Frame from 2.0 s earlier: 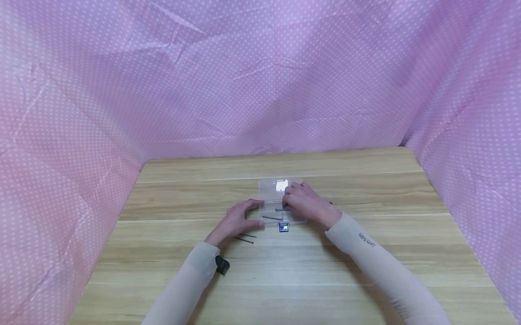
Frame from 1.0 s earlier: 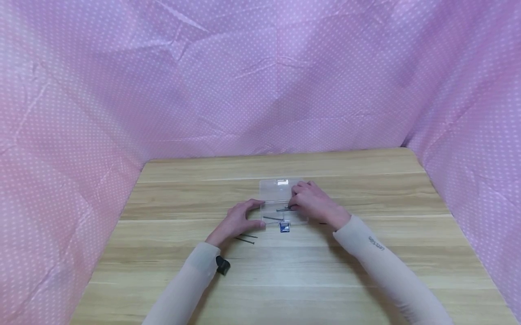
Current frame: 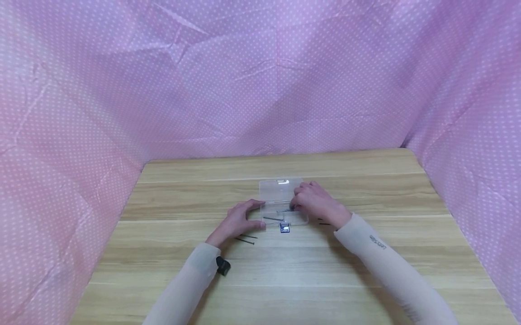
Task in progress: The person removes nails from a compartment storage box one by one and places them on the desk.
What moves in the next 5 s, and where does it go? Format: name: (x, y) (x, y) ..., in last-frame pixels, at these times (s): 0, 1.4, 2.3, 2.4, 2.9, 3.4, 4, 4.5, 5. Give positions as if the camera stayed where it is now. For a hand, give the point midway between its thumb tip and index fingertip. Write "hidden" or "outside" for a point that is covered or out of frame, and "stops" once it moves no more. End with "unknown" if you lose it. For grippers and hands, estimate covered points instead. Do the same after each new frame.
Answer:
thin dark metal nail: hidden hidden (300, 203) (300, 203) (306, 201) (312, 200) (318, 199) (322, 197) (323, 195)
right hand: (293, 212) (294, 211) (294, 206) (295, 205) (300, 204) (308, 203) (317, 201) (322, 200) (322, 198)

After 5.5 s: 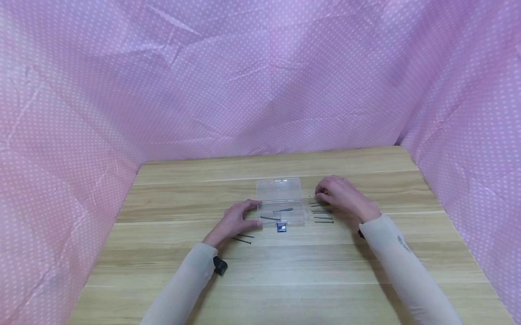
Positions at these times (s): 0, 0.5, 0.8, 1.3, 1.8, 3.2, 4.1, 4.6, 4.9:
right hand: (316, 197) (316, 198) (317, 199) (317, 200) (317, 195) (295, 199) (280, 207) stops

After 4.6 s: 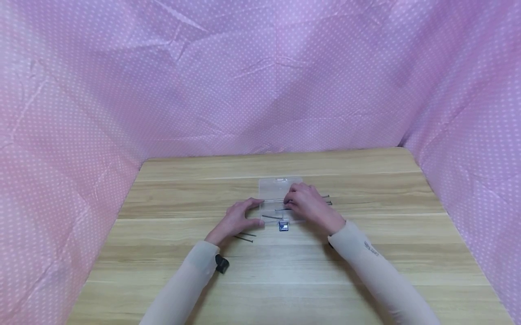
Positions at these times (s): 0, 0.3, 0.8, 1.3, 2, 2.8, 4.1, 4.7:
thin dark metal nail: (285, 209) (285, 209) (285, 209) (284, 210) (285, 210) (287, 205) (296, 201) (302, 201)
right hand: (284, 208) (284, 210) (281, 210) (279, 210) (282, 211) (283, 209) (291, 205) (300, 203)

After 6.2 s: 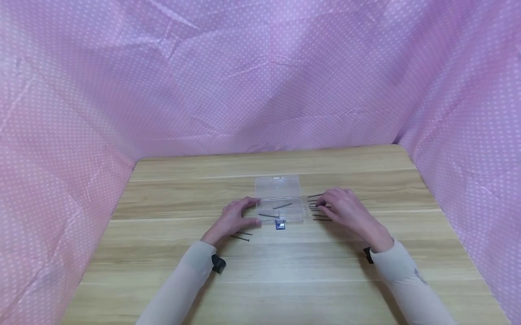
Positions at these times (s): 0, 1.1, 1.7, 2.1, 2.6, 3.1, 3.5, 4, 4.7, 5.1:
thin dark metal nail: (318, 206) (323, 220) (324, 224) (324, 223) (322, 223) (321, 221) (321, 221) hidden hidden hidden
right hand: (318, 208) (324, 222) (323, 224) (323, 223) (322, 224) (321, 218) (316, 208) (302, 204) (287, 202) (283, 202)

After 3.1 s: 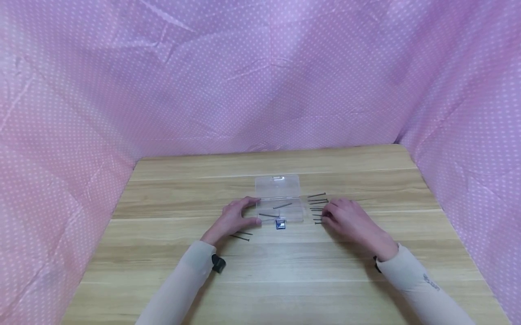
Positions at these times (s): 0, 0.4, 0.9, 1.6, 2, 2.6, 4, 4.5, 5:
right hand: (323, 220) (318, 210) (304, 207) (289, 205) (285, 204) (281, 205) (280, 212) stops

